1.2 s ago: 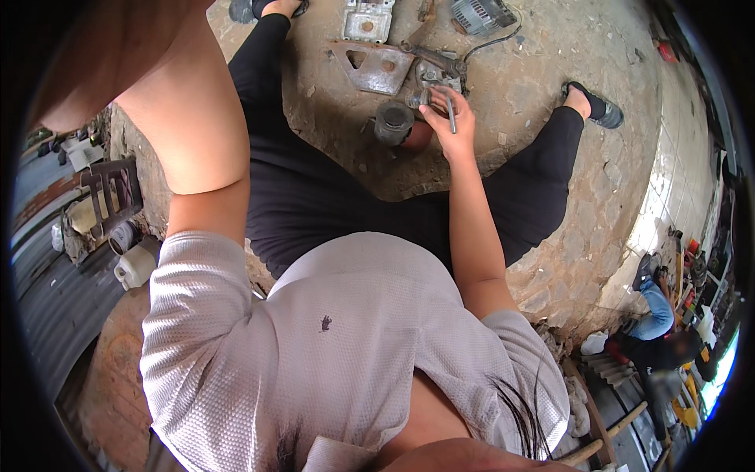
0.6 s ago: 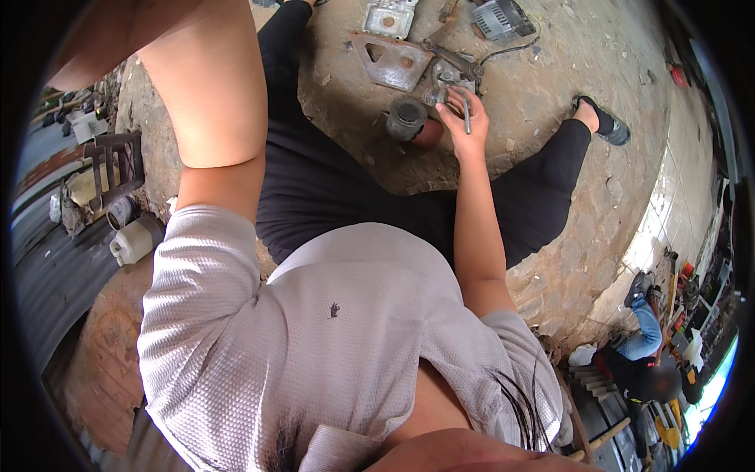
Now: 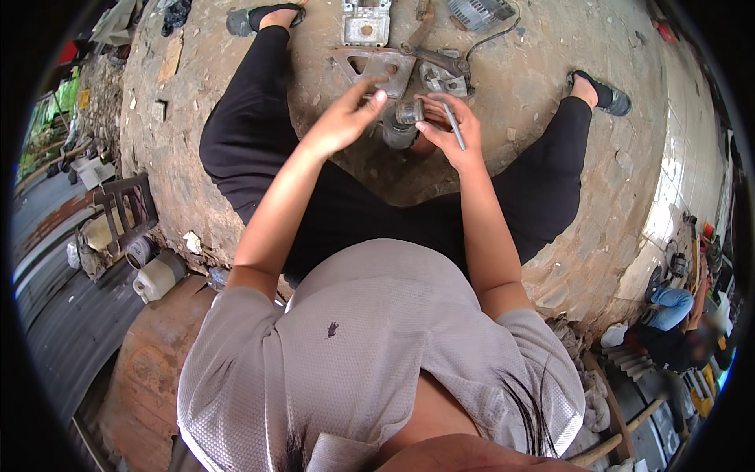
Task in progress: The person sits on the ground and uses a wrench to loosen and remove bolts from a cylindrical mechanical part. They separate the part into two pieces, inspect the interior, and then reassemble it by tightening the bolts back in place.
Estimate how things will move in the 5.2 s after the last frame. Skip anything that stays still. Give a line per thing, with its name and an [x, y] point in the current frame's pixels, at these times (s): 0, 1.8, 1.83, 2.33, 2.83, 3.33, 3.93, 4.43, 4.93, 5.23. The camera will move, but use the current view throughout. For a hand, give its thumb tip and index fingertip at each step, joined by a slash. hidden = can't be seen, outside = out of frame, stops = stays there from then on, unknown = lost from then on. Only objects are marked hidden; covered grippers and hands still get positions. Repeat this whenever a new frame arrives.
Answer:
small round metal pulley: [408, 111] [399, 115] [397, 115] [395, 112] [394, 112] [391, 111] stops
thin silver pen-like tool: [454, 126] [448, 117] [448, 117] [443, 119] [443, 118] [444, 116] [434, 119] [446, 115] [443, 115] [440, 116]
left hand: [383, 91]/[383, 81] [391, 95]/[402, 108] [391, 95]/[401, 109] [387, 92]/[401, 108] [386, 93]/[399, 108] [384, 90]/[396, 106] stops
right hand: [418, 126]/[430, 96] [434, 112]/[429, 111] [433, 113]/[429, 112] [428, 117]/[424, 113] unknown

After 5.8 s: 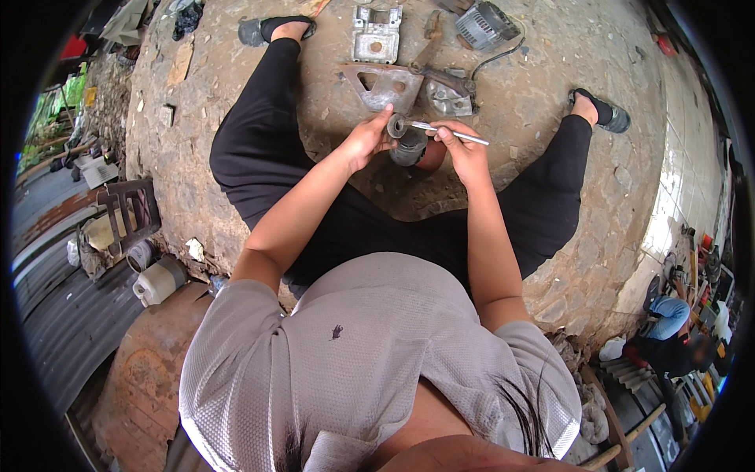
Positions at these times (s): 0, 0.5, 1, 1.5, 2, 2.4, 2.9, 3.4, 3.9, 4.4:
small round metal pulley: [396, 125] [394, 125] [398, 134] [393, 128] [393, 130] [393, 119] [394, 129] [390, 115] [273, 62] [282, 48]
thin silver pen-like tool: [449, 133] [441, 137] [444, 136] [440, 140] [435, 140] [450, 128] [438, 141] [468, 126] [466, 123] [451, 114]
left hand: [387, 105]/[402, 118] [386, 105]/[400, 119] [396, 114]/[403, 129] [388, 107]/[399, 124] [394, 110]/[395, 117] [397, 111]/[403, 108] [396, 109]/[403, 122] [388, 100]/[396, 106] [256, 63]/[277, 60] [305, 65]/[280, 26]
right hand: [438, 130]/[431, 130] [426, 136]/[424, 133] [429, 136]/[426, 134] [426, 142]/[424, 134] [419, 140]/[418, 135] [445, 121]/[435, 121] [425, 142]/[421, 136] [457, 118]/[450, 114] [464, 116]/[453, 113] [447, 113]/[441, 109]

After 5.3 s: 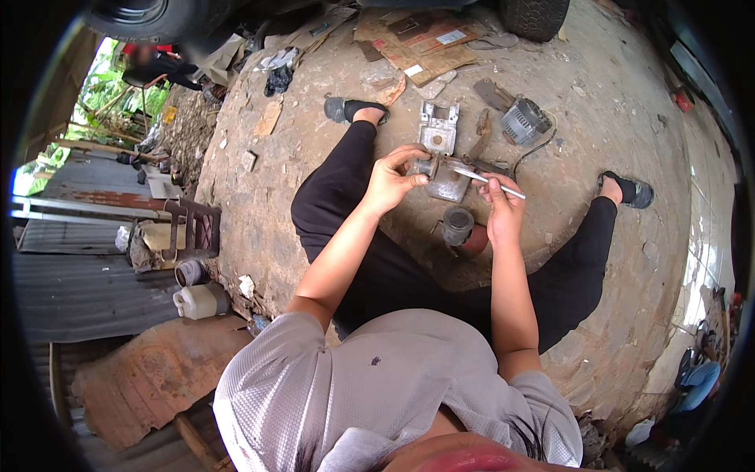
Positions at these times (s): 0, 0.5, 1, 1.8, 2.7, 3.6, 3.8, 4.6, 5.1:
small round metal pulley: [422, 168] [427, 163] [424, 168] [426, 166] [436, 168] [407, 102] [435, 71] outside [453, 19]
thin silver pen-like tool: [488, 183] [486, 181] [483, 198] [480, 184] [479, 184] [498, 145] [528, 117] [534, 13] [530, 33]
left hand: [428, 183]/[424, 158] [416, 168]/[425, 151] [427, 177]/[430, 157] [417, 166]/[427, 154] [438, 183]/[442, 159] [416, 124]/[418, 86] [442, 85]/[444, 55] [453, 1]/outside [464, 25]/[469, 12]
right hand: [492, 186]/[484, 179] [487, 178]/[479, 174] [472, 192]/[471, 187] [499, 183]/[488, 179] [483, 178]/[471, 176] [504, 143]/[492, 130] [530, 111]/[516, 100] [524, 15]/[515, 7] [520, 24]/[508, 24]

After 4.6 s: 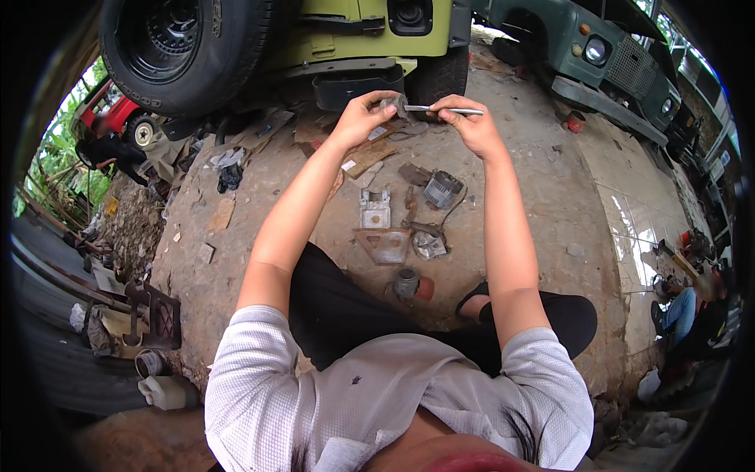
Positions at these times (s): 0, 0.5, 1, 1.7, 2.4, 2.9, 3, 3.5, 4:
small round metal pulley: [398, 107] [394, 121] [394, 134] [373, 145] [351, 166] [356, 158] [357, 165] [360, 165] [363, 158]
thin silver pen-like tool: [444, 110] [441, 121] [431, 146] [423, 152] [399, 159] [402, 155] [401, 158] [402, 161] [420, 151]
left hand: [398, 109]/[400, 96] [402, 123]/[403, 114] [400, 144]/[399, 125] [365, 141]/[373, 139] [354, 172]/[356, 160] [357, 163]/[357, 154] [361, 168]/[360, 160] [361, 167]/[361, 158] [363, 159]/[362, 147]
right hand: [439, 112]/[433, 109] [435, 117]/[427, 119] [433, 139]/[424, 139] [422, 150]/[414, 148] [395, 156]/[389, 158] [399, 151]/[391, 154] [395, 156]/[388, 158] [397, 161]/[389, 162] [422, 150]/[412, 149]

